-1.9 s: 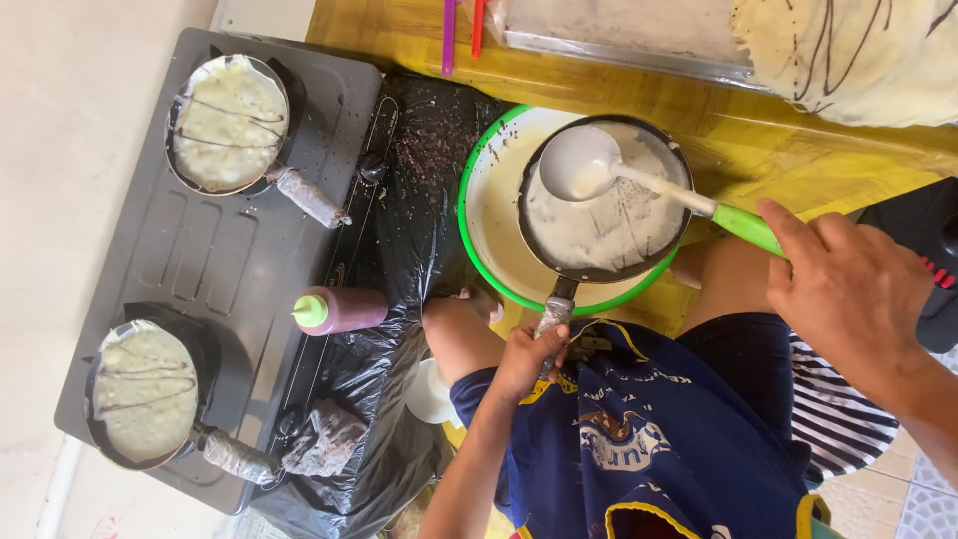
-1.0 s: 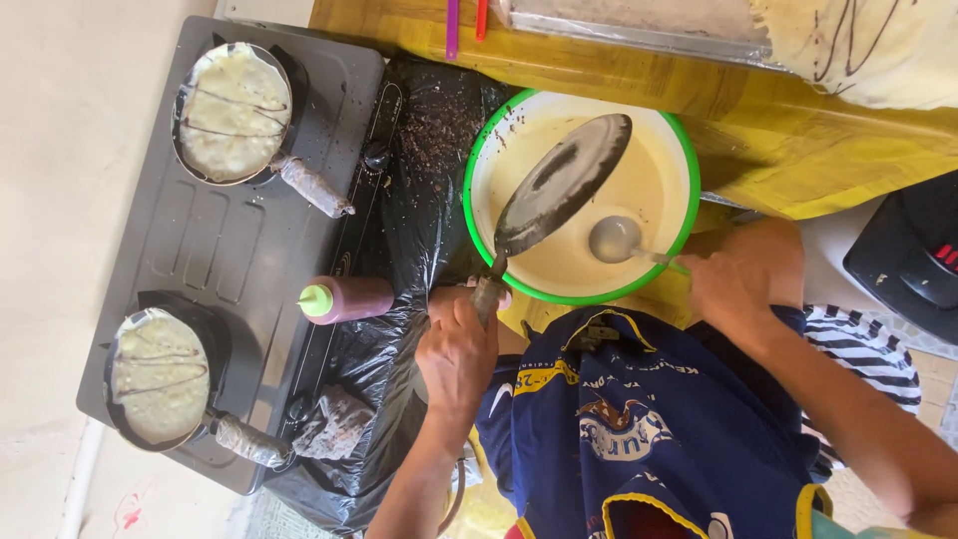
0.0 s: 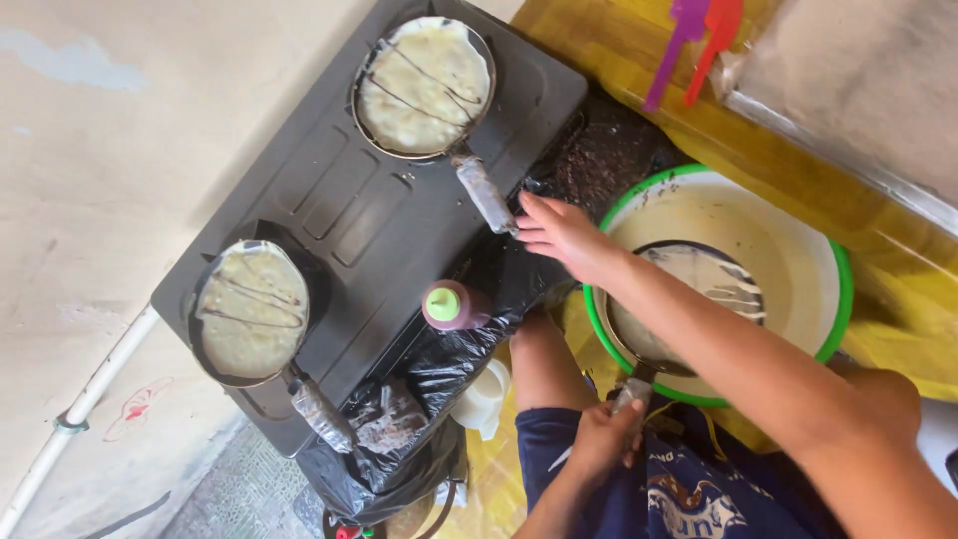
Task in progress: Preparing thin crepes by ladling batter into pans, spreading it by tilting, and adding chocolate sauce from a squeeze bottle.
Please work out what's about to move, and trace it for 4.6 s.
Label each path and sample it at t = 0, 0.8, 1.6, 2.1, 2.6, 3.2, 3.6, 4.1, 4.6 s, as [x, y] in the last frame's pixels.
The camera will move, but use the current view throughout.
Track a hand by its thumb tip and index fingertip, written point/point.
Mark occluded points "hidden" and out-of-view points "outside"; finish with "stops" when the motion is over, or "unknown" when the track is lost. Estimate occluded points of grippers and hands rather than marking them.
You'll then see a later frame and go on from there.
small frying pan with wrapped handle: [689, 299] [420, 91] [418, 106] stops
small frying pan with wrapped handle: [425, 87] [763, 198] outside outside outside outside outside outside [514, 249]
ladle with green handle: [759, 396] [775, 411] stops
chocolate sauce squeeze bottle: [455, 305] [455, 305] [455, 305] [455, 305] [455, 305] [455, 305] [455, 305] [455, 305] [479, 316]
left hand: [641, 399]/[634, 432] [456, 173]/[466, 187] [575, 335]/[613, 355] [602, 356]/[624, 368] [615, 363]/[636, 375] [629, 373]/[647, 386] [627, 379]/[646, 390] [651, 384]/[658, 389] [659, 467]/[639, 429]
right hand: [525, 196]/[520, 203] [858, 375]/[801, 331] outside outside outside outside outside outside [655, 416]/[608, 427]

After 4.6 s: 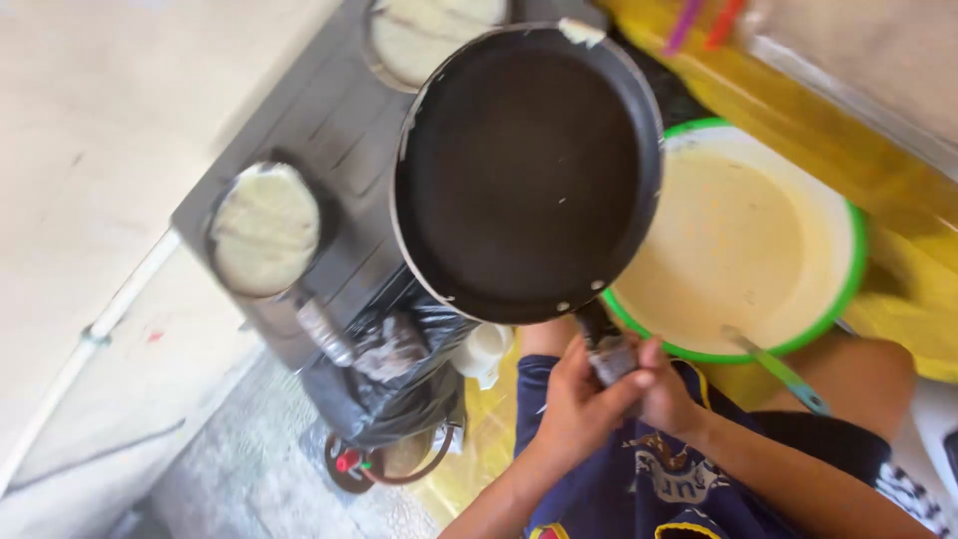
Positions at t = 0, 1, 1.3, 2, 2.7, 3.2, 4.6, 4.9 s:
small frying pan with wrapped handle: [527, 172] [426, 276] [608, 280] [557, 227] [528, 220] [656, 236] [681, 185] [757, 201]
ladle with green handle: [772, 367] [772, 367] [772, 367] [772, 367] [772, 367] [821, 308] [819, 252] [806, 277]
chocolate sauce squeeze bottle: [463, 248] [559, 263] [680, 310] [728, 256] [563, 232] [478, 220] stops
left hand: [648, 375]/[634, 343] [467, 407]/[466, 418] [580, 393]/[559, 410] [550, 375]/[541, 384] [530, 386]/[523, 409] [599, 336]/[566, 347] [652, 315]/[649, 333] [682, 291]/[677, 323]
right hand: [651, 343]/[604, 354] [512, 295]/[540, 219] [655, 337]/[668, 285] [674, 265]/[710, 199] [678, 325]/[674, 296] [878, 342]/[866, 348] [917, 340]/[924, 308] [899, 365]/[903, 328]

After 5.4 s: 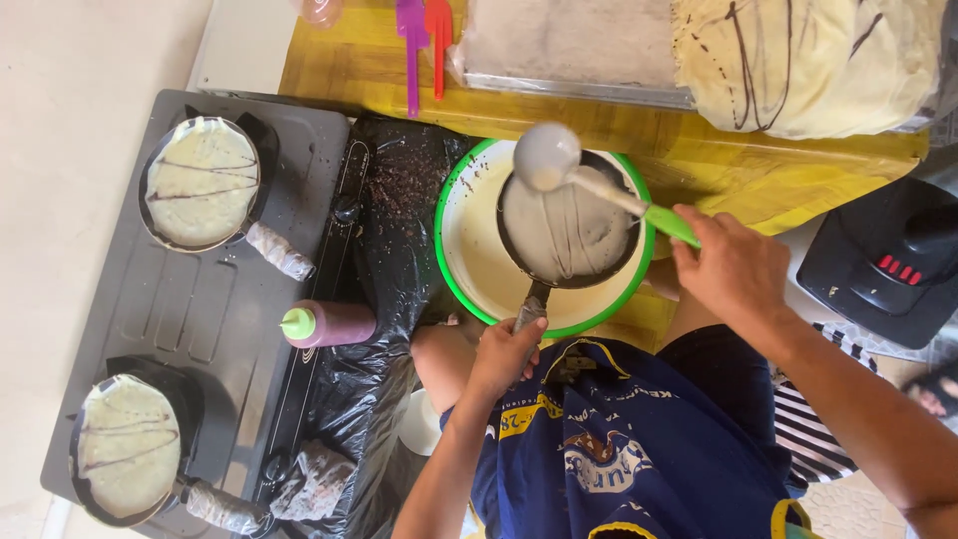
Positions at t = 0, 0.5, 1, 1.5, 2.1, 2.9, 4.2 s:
small frying pan with wrapped handle: [570, 219] [510, 224] [534, 231] [540, 234] [543, 234] [514, 244] [101, 454]
small frying pan with wrapped handle: [127, 448] [127, 448] [127, 448] [127, 448] [127, 448] [127, 448] [125, 314]
ladle with green handle: [617, 196] [645, 243] [620, 289] [640, 299] stops
left hand: [545, 318]/[530, 346] [492, 320]/[465, 344] [493, 337]/[473, 357] [498, 344]/[482, 364] [508, 339]/[489, 361] [521, 337]/[518, 371] [212, 471]/[242, 471]
right hand: [676, 243]/[679, 208] [695, 277]/[696, 252] [648, 302]/[641, 302] [710, 265]/[719, 292] [713, 271]/[717, 290] [715, 240]/[705, 246] [276, 388]/[269, 384]

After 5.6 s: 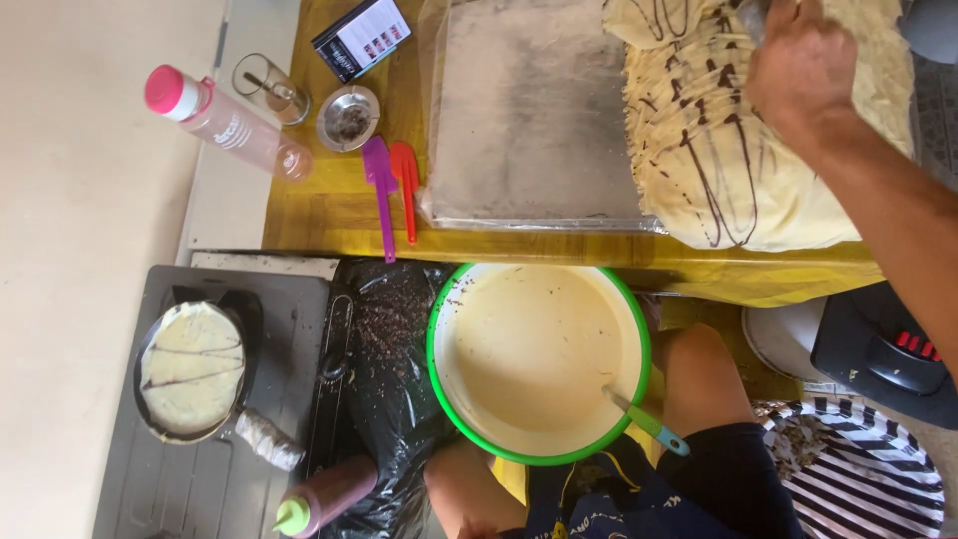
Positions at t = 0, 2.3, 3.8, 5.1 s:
small frying pan with wrapped handle: [753, 12] outside outside [475, 395]
ladle with green handle: [642, 418] [642, 418] [642, 418] [626, 397]
chocolate sauce squeeze bottle: [329, 496] [315, 491] [334, 515] [325, 518]
left hand: [482, 492]/[518, 490] outside outside [474, 490]/[457, 525]
right hand: [769, 55]/[777, 20] [319, 531]/[310, 470] outside/[322, 496] [705, 417]/[685, 377]

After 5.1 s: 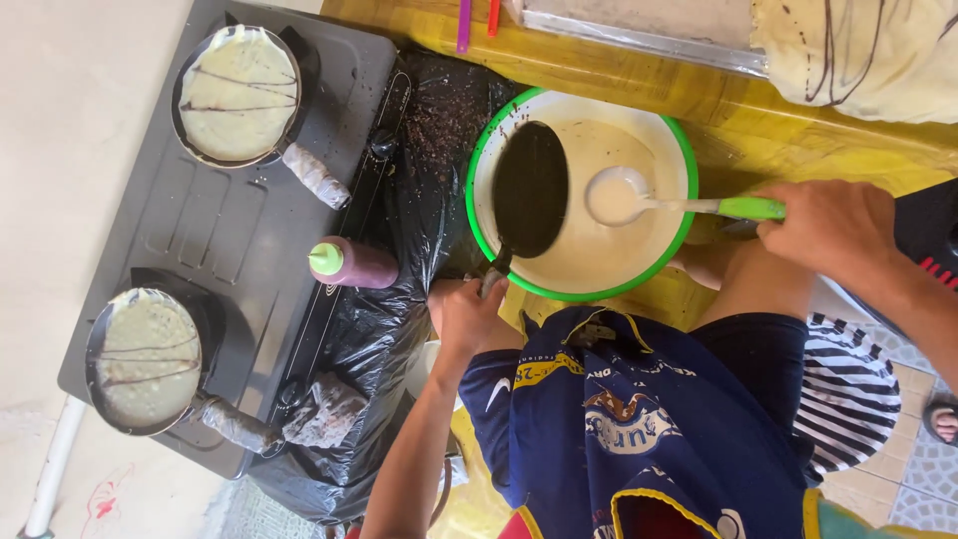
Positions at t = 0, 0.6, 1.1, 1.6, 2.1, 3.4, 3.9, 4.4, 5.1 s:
small frying pan with wrapped handle: [237, 96] [237, 96] [237, 96] [237, 96] [237, 96] [237, 96] [237, 96] [245, 90] [616, 32]
small frying pan with wrapped handle: [530, 189] [510, 181] [521, 151] [598, 211] [622, 197] [571, 182] [550, 183] [527, 158] [246, 85]
ladle with green handle: [689, 205] [634, 148] [629, 182] [676, 185] [734, 139] [668, 248] [661, 257] [671, 259] [684, 263]
left hand: [503, 281]/[479, 310] [490, 271]/[501, 293] [558, 285]/[556, 295] [562, 275]/[551, 299] [600, 326]/[591, 341] [510, 291]/[497, 302] [526, 277]/[490, 281] [533, 272]/[534, 296] [290, 157]/[319, 145]
right hand: [769, 225]/[754, 196] [721, 192]/[708, 161] [761, 237]/[733, 207] [758, 238]/[747, 193] [814, 206]/[801, 170] [707, 274]/[708, 272] [677, 277]/[681, 237] [279, 160]/[292, 178] [723, 151]/[689, 164]

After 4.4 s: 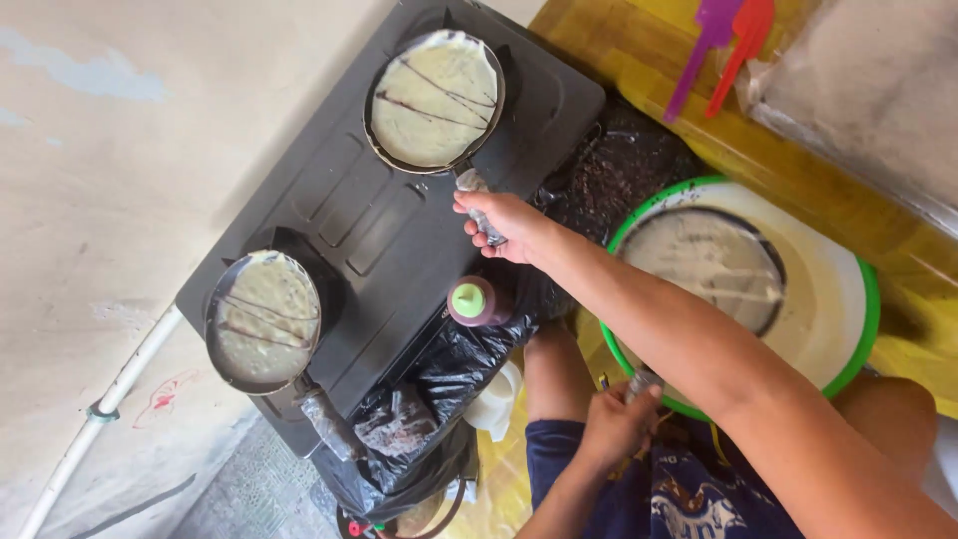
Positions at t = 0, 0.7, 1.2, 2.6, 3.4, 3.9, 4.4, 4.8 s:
small frying pan with wrapped handle: [436, 102] [865, 175] outside [360, 345] [732, 364] [704, 332] [324, 321] [563, 293]
small frying pan with wrapped handle: [700, 273] [439, 97] stops
chocolate sauce squeeze bottle: [477, 301] [477, 301] [477, 301] [481, 297] [813, 359] [857, 407] [493, 301] hidden
left hand: [658, 387]/[650, 410] [458, 184]/[488, 180] [628, 366]/[672, 399] [454, 496]/[455, 491] [664, 465]/[646, 480] [644, 448]/[627, 467] [438, 488]/[445, 478] [559, 468]/[550, 484]
right hand: [454, 194]/[456, 211] [946, 363]/[890, 353] outside [471, 343]/[495, 265] [804, 410]/[835, 345] [823, 429]/[860, 377] [478, 338]/[487, 281] [713, 251]/[699, 221]

